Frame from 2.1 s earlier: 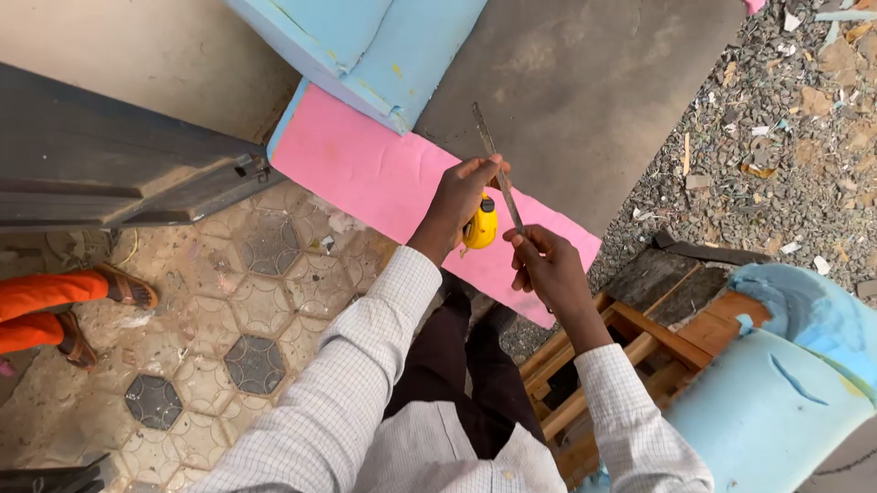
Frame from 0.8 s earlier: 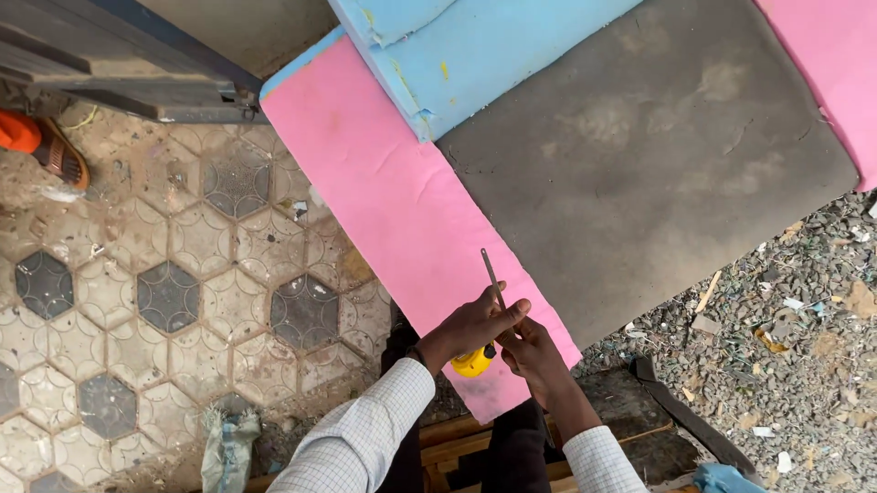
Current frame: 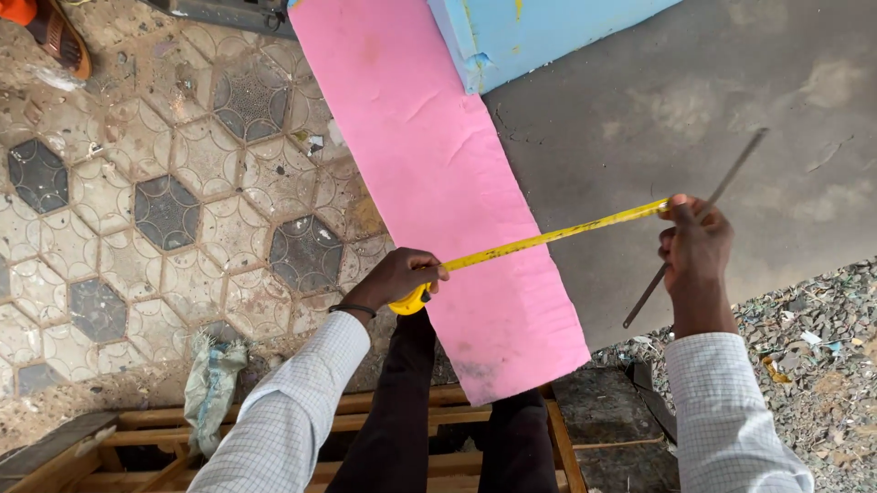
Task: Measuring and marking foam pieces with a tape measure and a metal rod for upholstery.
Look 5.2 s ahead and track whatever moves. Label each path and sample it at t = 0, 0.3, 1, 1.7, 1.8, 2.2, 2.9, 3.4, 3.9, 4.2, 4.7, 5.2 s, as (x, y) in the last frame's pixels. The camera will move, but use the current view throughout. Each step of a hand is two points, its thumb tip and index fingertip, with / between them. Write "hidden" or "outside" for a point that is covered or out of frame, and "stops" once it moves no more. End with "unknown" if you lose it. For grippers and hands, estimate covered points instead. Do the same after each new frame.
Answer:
yellow tape measure: (408, 300) (353, 282) (415, 256) (478, 265) (473, 261) (461, 229) (497, 198) (609, 187) (680, 132) (671, 124) (586, 145) (435, 223)
thin metal hacksaw blade: (695, 227) (582, 242) (524, 269) (707, 191) (770, 173) (698, 221) (716, 331) (626, 343) (688, 350) (683, 359) (677, 346) (679, 319)
left hand: (445, 275)/(445, 283) (379, 253)/(382, 260) (440, 232)/(443, 241) (503, 240)/(504, 243) (495, 240)/(496, 241) (486, 203)/(484, 208) (521, 174)/(519, 180) (637, 165)/(630, 173) (715, 106)/(704, 114) (705, 98)/(699, 104) (616, 120)/(602, 126) (447, 192)/(430, 195)
right hand: (674, 197)/(671, 201) (588, 217)/(574, 217) (509, 234)/(507, 243) (718, 151)/(707, 174) (788, 131)/(764, 145) (728, 181)/(683, 189) (721, 314)/(698, 317) (622, 337)/(614, 339) (688, 328)/(669, 337) (670, 348)/(673, 350) (681, 326)/(663, 330) (678, 305)/(665, 304)

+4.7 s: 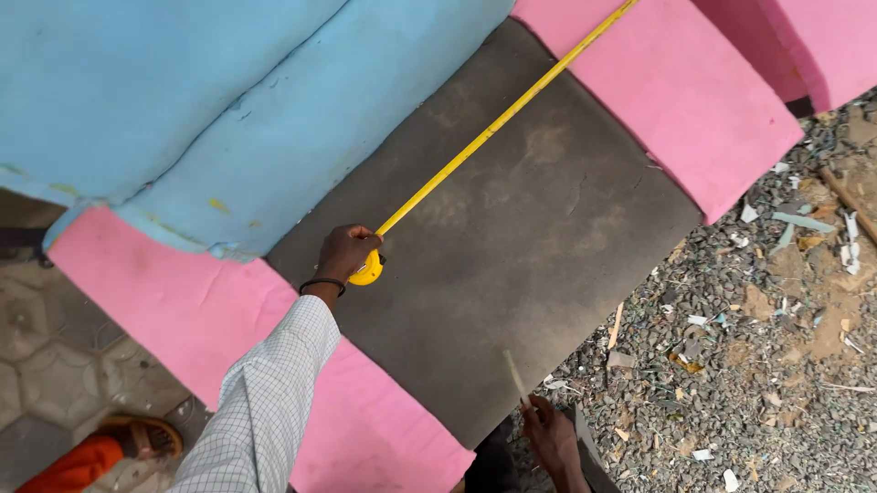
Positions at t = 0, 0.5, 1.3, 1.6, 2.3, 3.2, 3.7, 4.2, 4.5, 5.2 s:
yellow tape measure: (366, 268) (267, 384) (218, 449) (232, 441) (228, 440) (227, 444) (219, 447) stops
thin metal hacksaw blade: (534, 418) (522, 392) (448, 380) (436, 349) (461, 372) (465, 333) (499, 300) (525, 252) (510, 247) (513, 226)
left hand: (381, 239)/(376, 246) (269, 350)/(256, 358) (222, 413)/(221, 415) (233, 408)/(238, 407) (231, 410)/(236, 408) (230, 408)/(235, 404) (226, 415)/(230, 414) stops
right hand: (526, 399)/(523, 402) (512, 380)/(510, 379) (439, 363)/(437, 350) (431, 362)/(435, 354) (462, 378)/(465, 383) (449, 333)/(449, 318) (484, 291)/(476, 269) (496, 230)/(480, 209) (480, 226)/(461, 209) (485, 213)/(466, 196)

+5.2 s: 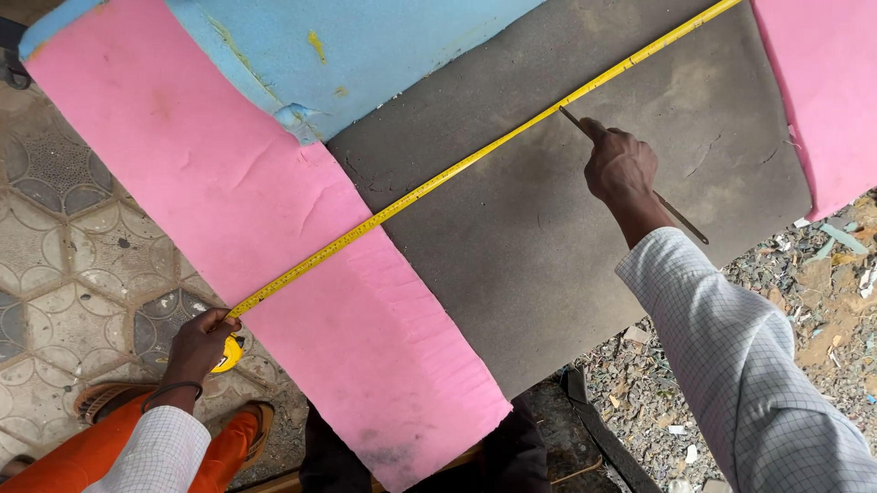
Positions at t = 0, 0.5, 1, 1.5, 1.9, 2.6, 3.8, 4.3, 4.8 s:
yellow tape measure: (226, 355) (225, 355) (238, 351) (248, 343) (227, 348) (220, 355) stops
thin metal hacksaw blade: (634, 175) (633, 167) (635, 187) (636, 195) (649, 189) (648, 166) (642, 163) stops
left hand: (236, 319)/(240, 315) (234, 322)/(240, 319) (243, 319)/(247, 320) (253, 309)/(252, 311) (234, 317)/(235, 314) (231, 322)/(229, 320) stops
right hand: (606, 152)/(583, 126) (607, 137)/(583, 112) (618, 176)/(595, 144) (609, 187)/(596, 158) (617, 166)/(600, 140) (617, 141)/(596, 117) stops

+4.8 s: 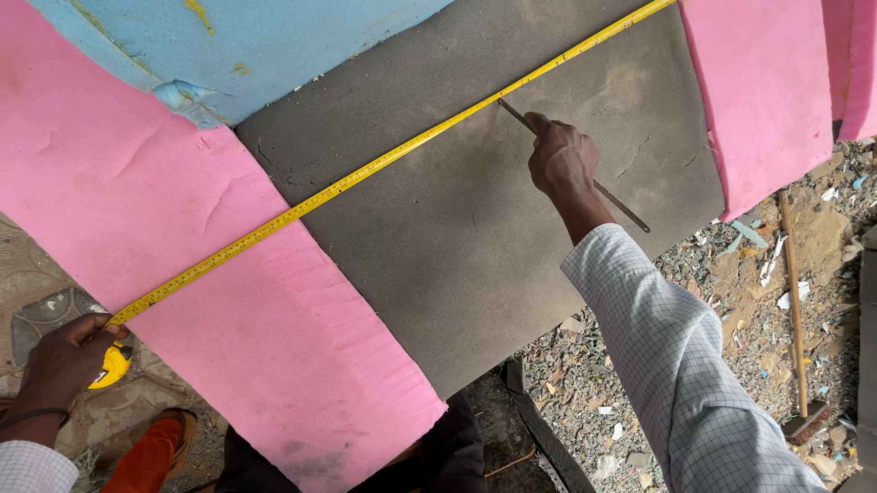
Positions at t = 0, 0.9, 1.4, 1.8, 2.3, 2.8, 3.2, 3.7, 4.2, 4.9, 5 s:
yellow tape measure: (110, 364) (109, 371) (240, 426) (248, 427) (233, 448) (268, 435) (329, 420) (332, 446) (350, 444) (298, 477) (279, 491)
thin metal hacksaw blade: (574, 164) (593, 203) (605, 332) (580, 390) (458, 373) (442, 357) (438, 355) (443, 392) (456, 394) (442, 423) (442, 434)
left hand: (126, 328)/(125, 328) (110, 335)/(117, 335) (249, 391)/(262, 393) (256, 394)/(263, 401) (268, 411)/(271, 422) (298, 398)/(299, 411) (351, 379)/(358, 393) (359, 404)/(362, 418) (374, 403)/(381, 421) (325, 440)/(325, 438) (304, 452)/(304, 450)
right hand: (551, 136)/(528, 111) (556, 171)/(543, 153) (568, 299)/(558, 285) (561, 364)/(556, 352) (440, 339)/(434, 348) (449, 306)/(439, 304) (443, 308)/(438, 318) (451, 344)/(446, 347) (467, 347)/(461, 356) (443, 385)/(439, 381) (443, 395)/(438, 391)

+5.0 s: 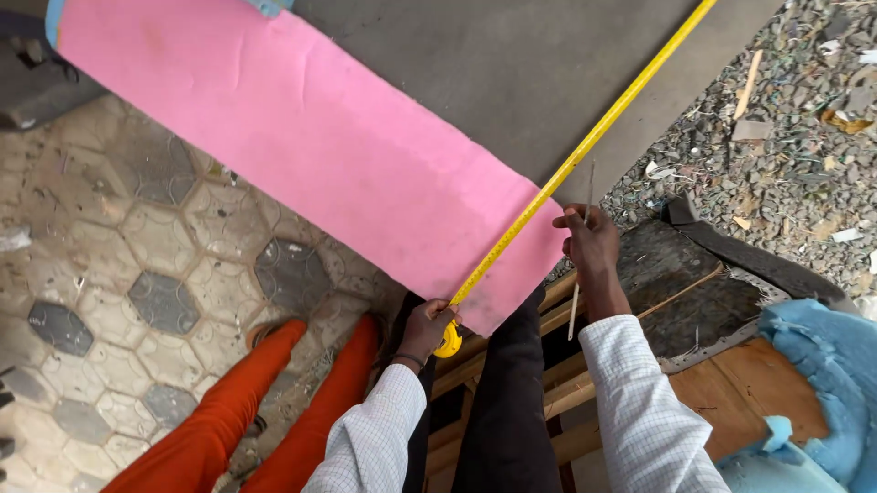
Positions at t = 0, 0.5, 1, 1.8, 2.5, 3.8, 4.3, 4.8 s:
thin metal hacksaw blade: (581, 251) (607, 240) (631, 223) (803, 129) (849, 73) (785, 24) (730, 32) (852, 59)
left hand: (458, 306)/(458, 307) (446, 314)/(444, 315) (451, 317)/(454, 323) (445, 317)/(445, 319) (445, 318)/(446, 321) unknown
right hand: (569, 209)/(564, 210) (587, 204)/(582, 211) (613, 187)/(611, 192) (750, 83)/(732, 93) (793, 52)/(779, 43) outside (702, 20)/(681, 11) (832, 27)/(804, 18)

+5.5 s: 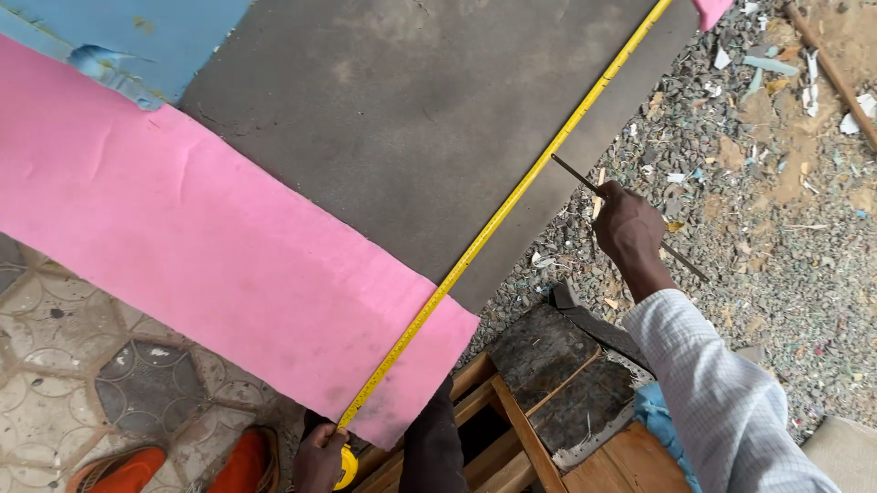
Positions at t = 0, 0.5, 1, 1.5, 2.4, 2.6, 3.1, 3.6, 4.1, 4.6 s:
thin metal hacksaw blade: (629, 218) (645, 203) (650, 197) (650, 196) (656, 184) (655, 183) (653, 181) (654, 180) (659, 182) (643, 237)
right hand: (612, 194)/(596, 188) (634, 184)/(610, 173) (632, 179)/(611, 169) (632, 179)/(611, 167) (643, 172)/(618, 154) (641, 170)/(616, 154) (642, 169)/(612, 156) (633, 162)/(612, 155) (635, 165)/(615, 158) (637, 225)/(626, 218)

